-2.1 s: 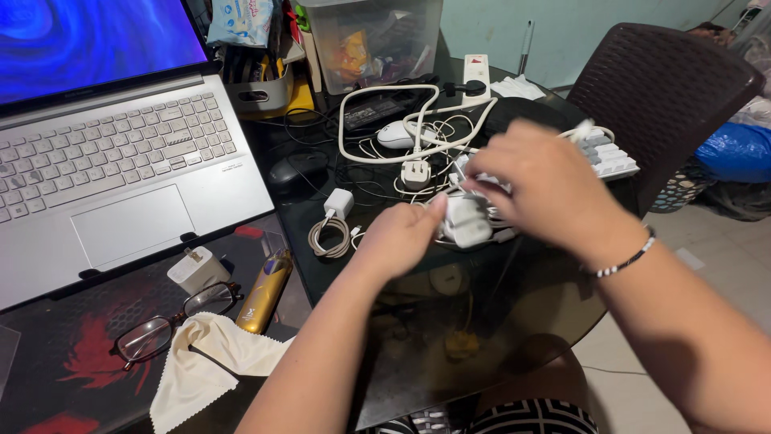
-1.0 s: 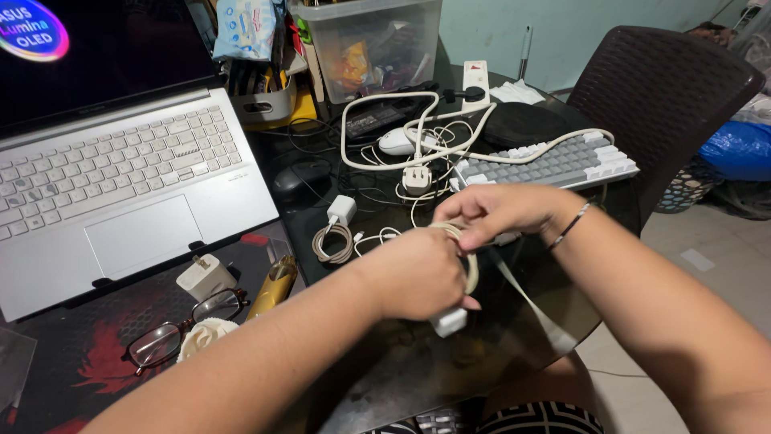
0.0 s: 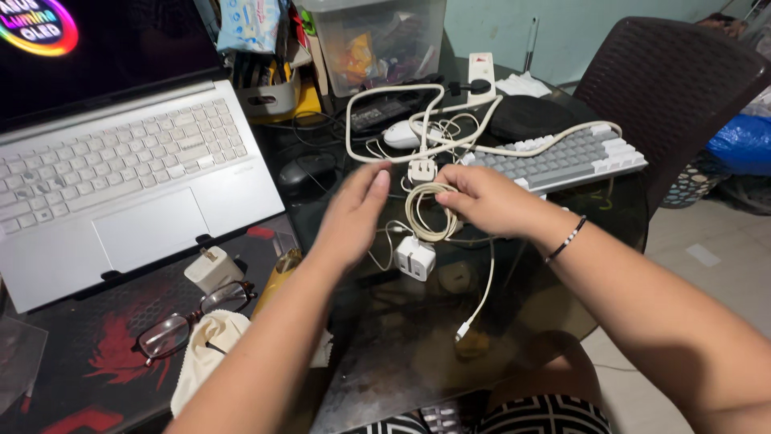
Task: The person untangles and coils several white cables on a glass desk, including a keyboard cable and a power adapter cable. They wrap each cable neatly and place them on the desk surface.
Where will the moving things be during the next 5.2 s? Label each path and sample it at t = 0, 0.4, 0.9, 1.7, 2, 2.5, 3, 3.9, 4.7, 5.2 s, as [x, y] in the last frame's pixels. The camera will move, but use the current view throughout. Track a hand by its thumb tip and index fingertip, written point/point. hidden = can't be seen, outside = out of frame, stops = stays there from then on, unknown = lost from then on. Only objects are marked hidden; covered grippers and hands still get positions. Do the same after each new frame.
white power adapter with cream cable: [424, 229] [420, 224] [406, 220] [415, 219] [417, 227] [421, 230] [399, 223] [397, 218] [402, 217] [355, 202]
left hand: [385, 175]/[388, 162] [403, 187]/[415, 204] [383, 188]/[397, 207] [393, 190]/[409, 211] [384, 187]/[397, 206] [396, 188]/[413, 211] [371, 179]/[385, 197] [359, 186]/[376, 196] [364, 190]/[383, 202] [311, 177]/[322, 177]
right hand: [438, 199]/[439, 202] [437, 199]/[435, 196] [500, 208]/[496, 215] [417, 221]/[421, 214] [428, 203]/[422, 188] [430, 205]/[410, 179] [433, 233]/[434, 236] [456, 226]/[457, 225] [401, 227]/[387, 214] [409, 241]/[410, 224]

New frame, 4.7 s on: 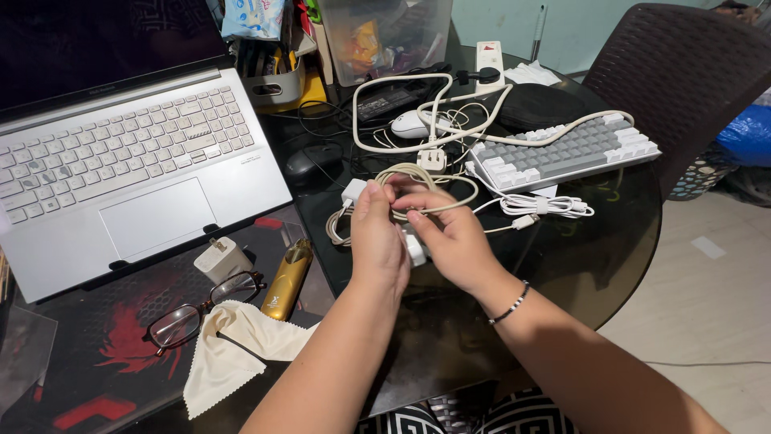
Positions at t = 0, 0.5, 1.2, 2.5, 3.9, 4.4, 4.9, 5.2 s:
white power adapter with cream cable: [410, 207] [362, 192] [395, 204] [425, 198] [421, 213] [414, 222] stops
left hand: [371, 180]/[389, 192] [317, 166]/[328, 166] [356, 167]/[372, 182] [427, 234]/[419, 215] [386, 212]/[381, 203] [366, 170]/[376, 161] [379, 202]/[398, 192] [421, 215]/[413, 198]
right hand: [409, 218]/[395, 205] [417, 232]/[418, 215] [406, 285]/[416, 272] [437, 194]/[444, 186] [421, 206]/[418, 187] [413, 215]/[405, 190] stops

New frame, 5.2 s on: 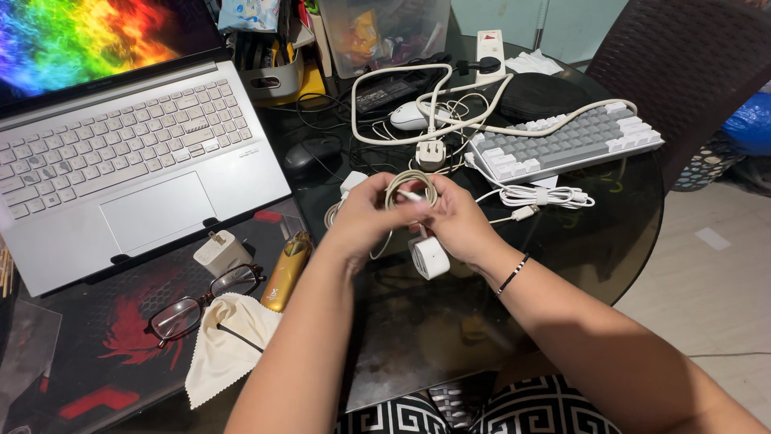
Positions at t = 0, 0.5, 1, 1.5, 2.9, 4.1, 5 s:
white power adapter with cream cable: [417, 217] [415, 233] [407, 230] [408, 220] [405, 202] [423, 225] [420, 168]
small white charger with coiled brownish cable: [345, 199] [345, 199] [345, 199] [345, 199] [345, 199] [345, 199] [348, 183]
left hand: [420, 210]/[412, 193] [384, 164]/[379, 171] [367, 159]/[347, 164] [387, 176]/[390, 163] [371, 172]/[380, 183] [418, 222]/[407, 236] [368, 205]/[366, 168]
right hand: [412, 206]/[406, 185] [408, 226]/[399, 199] [410, 228]/[393, 195] [418, 220]/[407, 167] [423, 232]/[411, 219] [438, 181]/[420, 174] [412, 152]/[428, 123]

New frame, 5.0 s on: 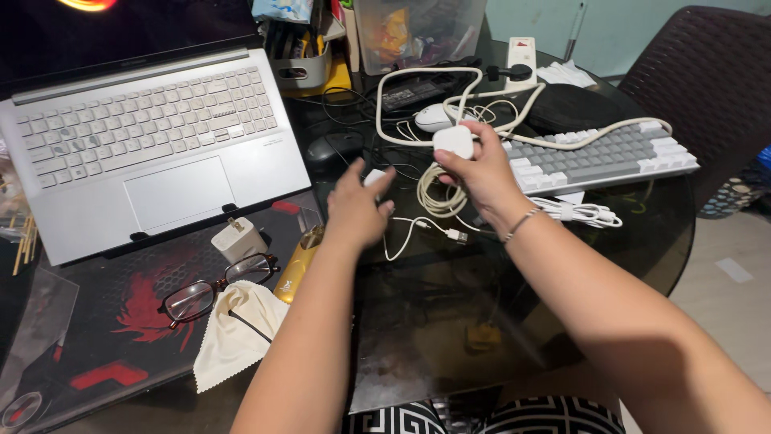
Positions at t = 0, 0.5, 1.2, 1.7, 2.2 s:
white power adapter with cream cable: [446, 172] [407, 201] [393, 201] [395, 199] [401, 200]
small white charger with coiled brownish cable: [373, 182] [341, 187] [342, 187] [351, 185] [345, 183]
left hand: [390, 205]/[391, 168] [365, 205]/[356, 190] [369, 220]/[354, 192] [366, 201]/[357, 186] [389, 204]/[376, 185]
right hand: [440, 156]/[458, 127] [389, 187]/[387, 162] [373, 186]/[382, 178] [413, 180]/[414, 183] [423, 230]/[421, 203]

